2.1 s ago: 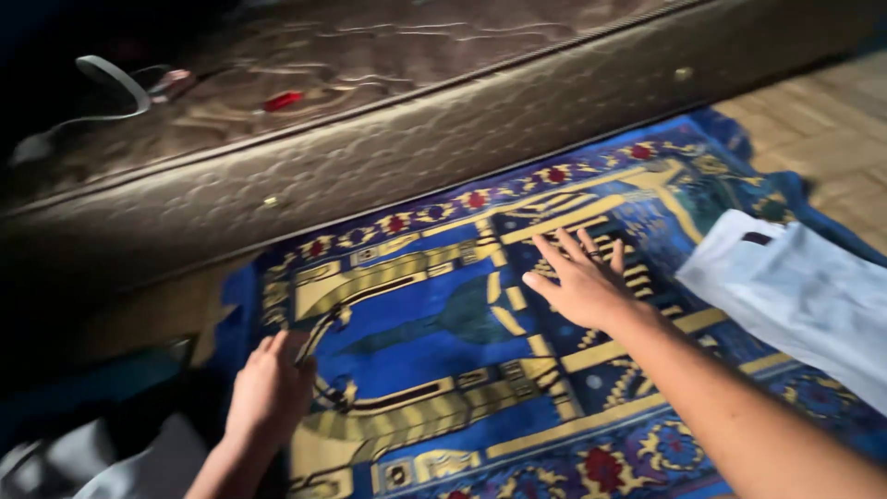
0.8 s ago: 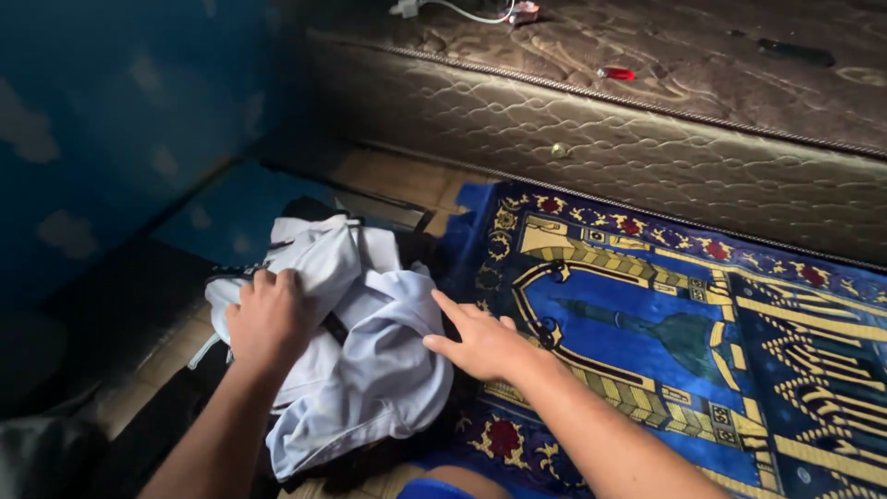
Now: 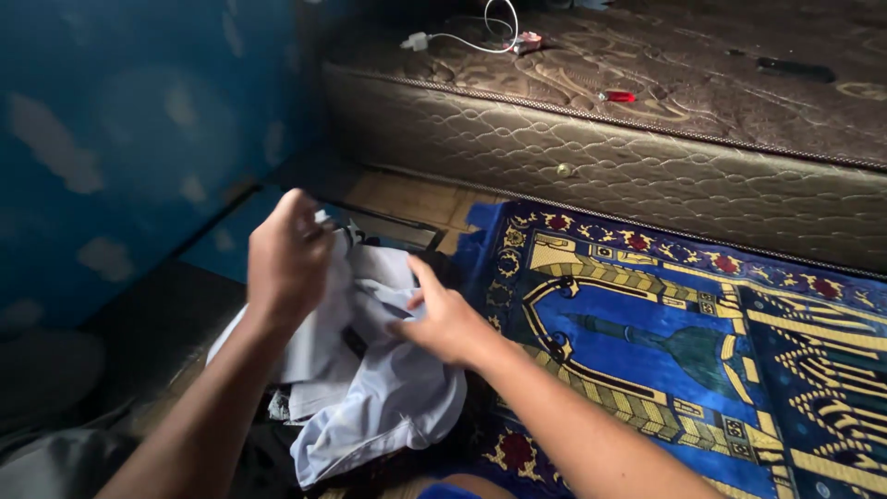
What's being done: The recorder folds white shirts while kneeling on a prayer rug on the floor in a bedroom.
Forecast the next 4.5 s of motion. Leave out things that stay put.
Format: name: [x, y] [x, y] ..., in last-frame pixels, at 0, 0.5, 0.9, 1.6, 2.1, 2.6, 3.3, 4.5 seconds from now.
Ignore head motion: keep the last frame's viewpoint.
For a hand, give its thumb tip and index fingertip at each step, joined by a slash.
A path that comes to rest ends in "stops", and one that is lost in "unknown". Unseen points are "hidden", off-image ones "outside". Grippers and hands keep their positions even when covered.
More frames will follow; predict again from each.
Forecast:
white jersey with dark trim: [322, 298] [395, 278] [558, 172] [723, 273] [751, 300] [751, 320] [804, 326] [810, 361]
left hand: [328, 230]/[314, 222] [429, 230]/[408, 166] [474, 274]/[473, 276] [588, 206]/[586, 207] [580, 177]/[580, 170] [652, 168]/[644, 147] [799, 176]/[832, 101] [886, 224]/[852, 205]
right hand: [388, 332]/[412, 257] [420, 225]/[407, 212] [631, 105]/[606, 100] outside outside [883, 248]/outside outside/[878, 256] [796, 320]/[789, 290]

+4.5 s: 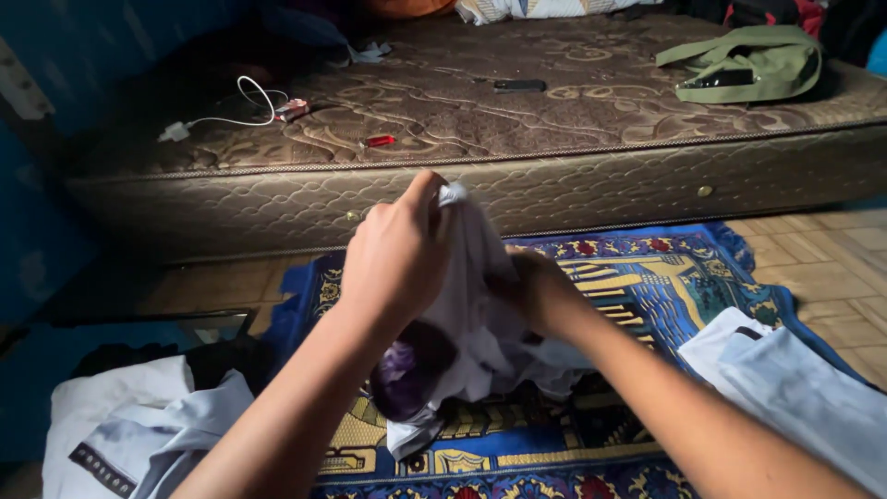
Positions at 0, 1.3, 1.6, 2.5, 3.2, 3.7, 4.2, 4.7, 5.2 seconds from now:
white jersey with dark trim: [468, 319] [438, 330] [413, 311] [428, 259] [421, 245] [459, 355] [472, 380] [472, 380] [449, 376]
left hand: [449, 206]/[438, 196] [432, 216]/[443, 215] [313, 159]/[327, 157] [165, 131]/[172, 134] [174, 189]/[192, 202] [267, 429]/[273, 425] [296, 458]/[300, 456] [334, 426]/[325, 388] [343, 429]/[336, 404]
right hand: [488, 284]/[479, 262] [512, 360]/[522, 356] [567, 363]/[570, 352] [674, 151]/[660, 133] [714, 196]/[689, 187] [701, 368]/[685, 370] [624, 404]/[618, 404] [439, 419]/[436, 389] [391, 442]/[399, 411]

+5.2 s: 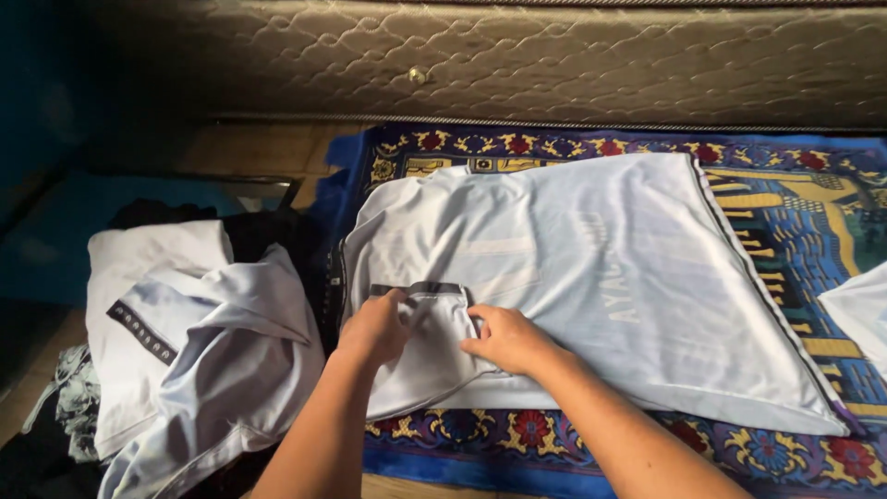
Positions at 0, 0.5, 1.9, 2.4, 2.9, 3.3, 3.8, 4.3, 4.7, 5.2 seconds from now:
white jersey with dark trim: [554, 291] [548, 289] [551, 289] [551, 283] [558, 280] [555, 269] [558, 270] [551, 265] [551, 276] [549, 253]
left hand: [413, 326]/[406, 300] [381, 314]/[364, 283] [380, 290]/[382, 278] [375, 278]/[354, 252] [396, 247]/[374, 219] [410, 218]/[383, 196] [394, 177]/[369, 195] [397, 192]/[397, 199] [382, 167]/[381, 158] [441, 251]/[464, 237]
right hand: [463, 347]/[471, 316] [480, 325]/[483, 318] [477, 335]/[478, 289] [518, 298]/[528, 260] [598, 257]/[614, 226] stops

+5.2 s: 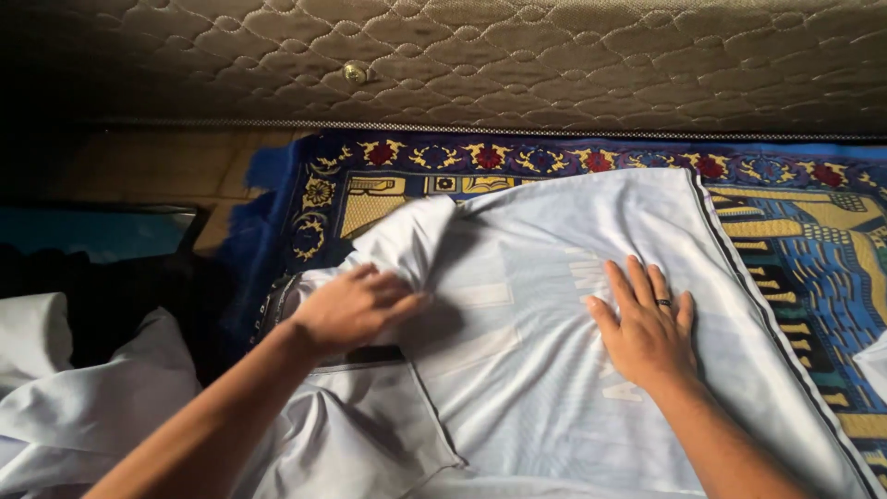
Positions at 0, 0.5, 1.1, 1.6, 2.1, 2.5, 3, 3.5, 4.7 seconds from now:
left hand: [386, 308]/[417, 288] [379, 239]/[345, 230] [395, 183]/[385, 176] [410, 327]/[404, 249] [332, 267]/[328, 250] [258, 217]/[254, 214] [317, 260]/[321, 239] [276, 240]/[284, 227] [334, 321]/[326, 286]

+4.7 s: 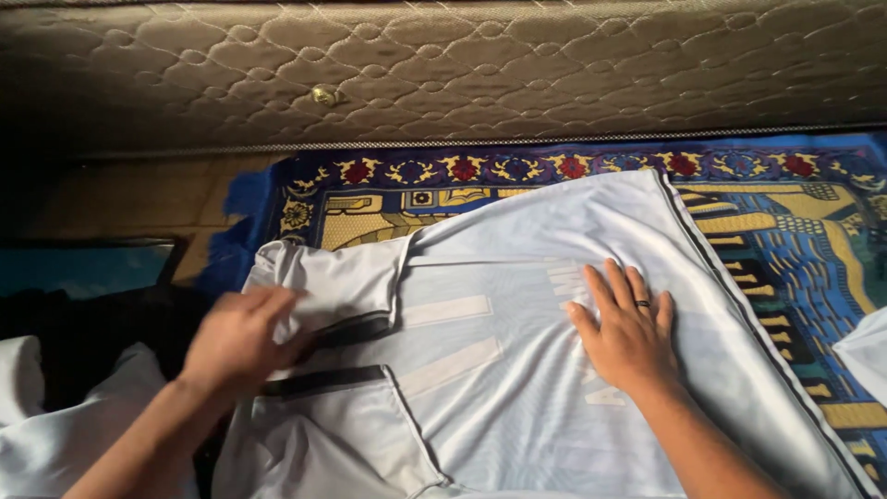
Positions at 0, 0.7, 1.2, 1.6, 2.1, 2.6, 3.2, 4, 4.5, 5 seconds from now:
white jersey with dark trim: [516, 349] [511, 346] [512, 344] [510, 331] [509, 319] [523, 306] [532, 342] [532, 342] [527, 356] [530, 352]
left hand: [314, 339]/[305, 304] [246, 240]/[246, 239] [269, 259]/[254, 250] [285, 252]/[246, 236] [274, 204]/[251, 204] [293, 180]/[253, 158] [478, 417]/[469, 375] [436, 475]/[432, 415] outside/[312, 415] [286, 491]/[282, 465]
right hand: [572, 311]/[591, 269] [570, 309]/[590, 268] [577, 298]/[594, 261] [659, 231]/[693, 202] [679, 189]/[681, 187] [721, 176]/[762, 148] [666, 340]/[680, 298] [692, 437]/[698, 372] outside/[761, 463] [803, 497]/[785, 466]

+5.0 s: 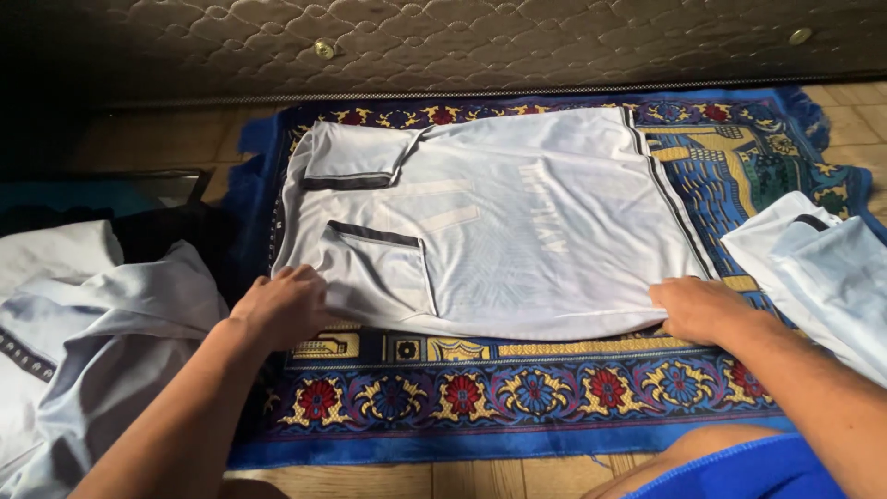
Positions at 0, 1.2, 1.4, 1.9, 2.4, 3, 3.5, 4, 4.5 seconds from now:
white jersey with dark trim: [488, 229] [487, 192] [484, 190] [487, 192] [489, 206] [490, 231] stops
left hand: [323, 321]/[319, 309] [297, 183]/[293, 194] [300, 196]/[287, 202] [301, 216]/[292, 218] [288, 251]/[258, 251] [274, 283]/[262, 286] [281, 255]/[255, 250] [350, 174]/[336, 148] [351, 159]/[344, 138]
right hand: [673, 323]/[665, 308] [688, 204]/[691, 204] [677, 202]/[690, 203] [669, 217]/[692, 209] [686, 242]/[711, 254] [700, 268]/[712, 275] [705, 267]/[730, 263] [600, 191]/[611, 158] [574, 162]/[579, 137]

